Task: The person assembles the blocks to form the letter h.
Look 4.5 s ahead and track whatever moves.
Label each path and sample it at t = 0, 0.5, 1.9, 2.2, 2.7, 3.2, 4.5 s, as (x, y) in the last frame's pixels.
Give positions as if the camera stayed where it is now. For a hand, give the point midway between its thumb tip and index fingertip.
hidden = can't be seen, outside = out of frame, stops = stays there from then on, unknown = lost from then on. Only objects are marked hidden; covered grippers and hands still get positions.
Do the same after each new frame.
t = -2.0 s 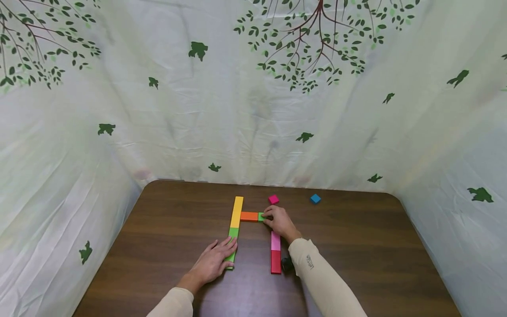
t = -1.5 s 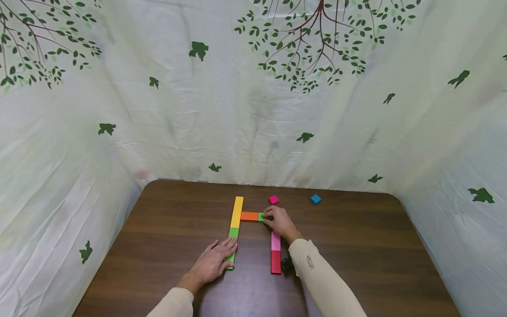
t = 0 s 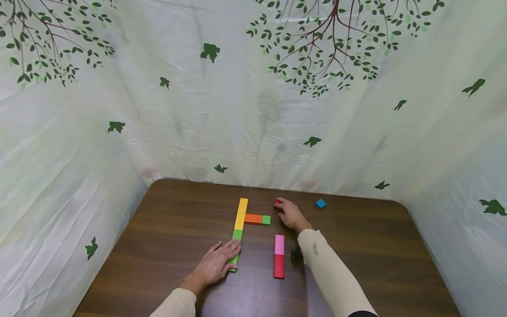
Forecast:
small magenta square block: (278, 203) (283, 213) (275, 221) stops
small blue square block: (321, 203) (321, 203) (321, 203) (321, 203) (321, 203) (321, 203) (300, 217)
right hand: (269, 209) (272, 213) (268, 221) (267, 221) (267, 221) (288, 211) (293, 216)

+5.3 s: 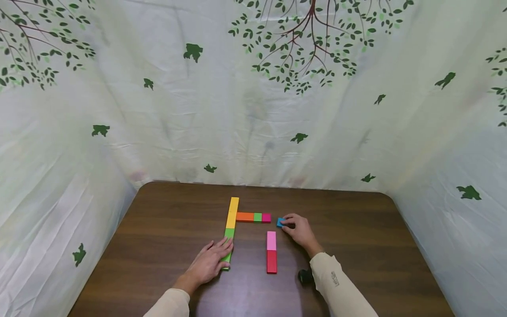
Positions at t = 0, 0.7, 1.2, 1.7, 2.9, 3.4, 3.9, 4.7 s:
small blue square block: (280, 222) (275, 226) (273, 226) stops
right hand: (274, 225) (270, 228) (268, 227) (267, 227) (262, 229) (261, 229) (262, 243) (262, 251)

